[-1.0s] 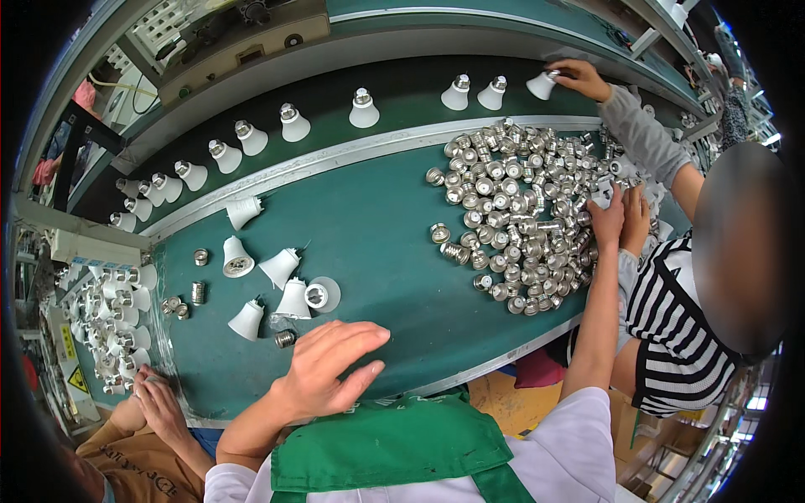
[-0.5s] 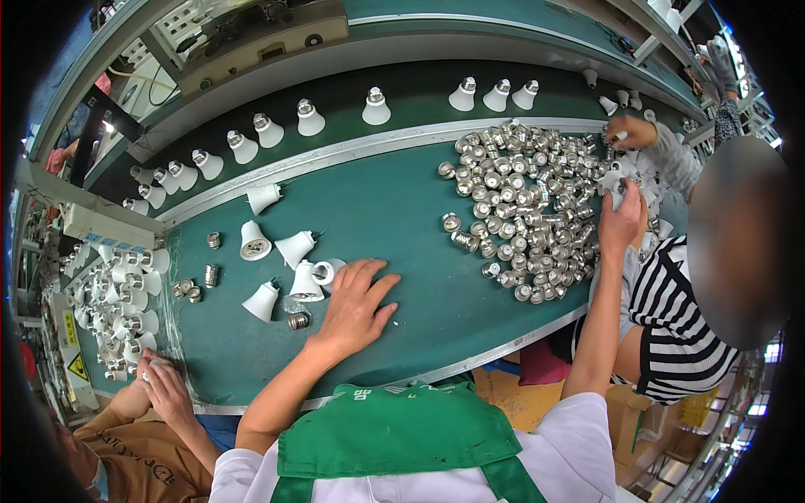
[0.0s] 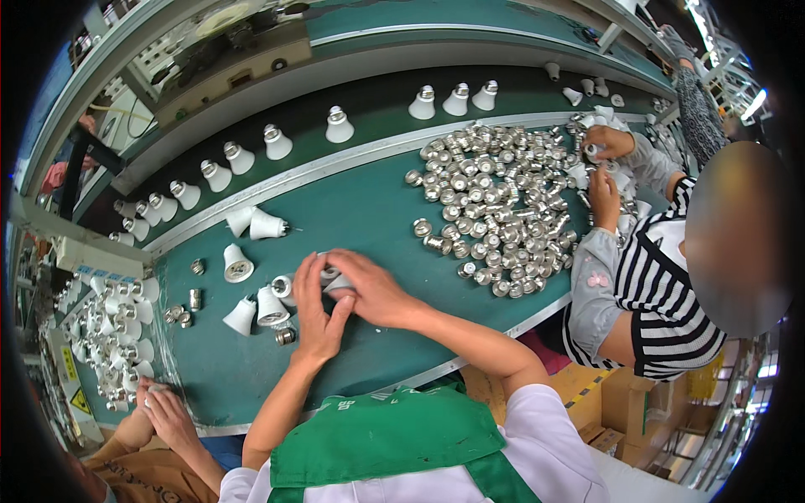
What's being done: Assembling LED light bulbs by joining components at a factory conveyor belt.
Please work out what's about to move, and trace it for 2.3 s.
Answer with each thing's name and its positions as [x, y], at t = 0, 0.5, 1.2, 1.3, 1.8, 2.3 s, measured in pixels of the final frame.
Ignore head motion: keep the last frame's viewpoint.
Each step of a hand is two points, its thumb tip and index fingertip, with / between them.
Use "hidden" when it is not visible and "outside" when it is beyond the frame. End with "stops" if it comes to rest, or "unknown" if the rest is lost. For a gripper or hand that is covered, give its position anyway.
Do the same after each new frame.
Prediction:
white bulb housing: hidden hidden [569, 178] [568, 180] [539, 181] [385, 281]
left hand: [354, 299]/[321, 258] [344, 308]/[309, 263] [344, 324]/[319, 292] [347, 326]/[324, 295] [388, 346]/[386, 304] [378, 280]/[374, 264]
right hand: [335, 292]/[328, 257] [535, 158]/[550, 144] [565, 185]/[577, 171] [566, 185]/[578, 174] [546, 195]/[551, 167] [398, 221]/[386, 188]

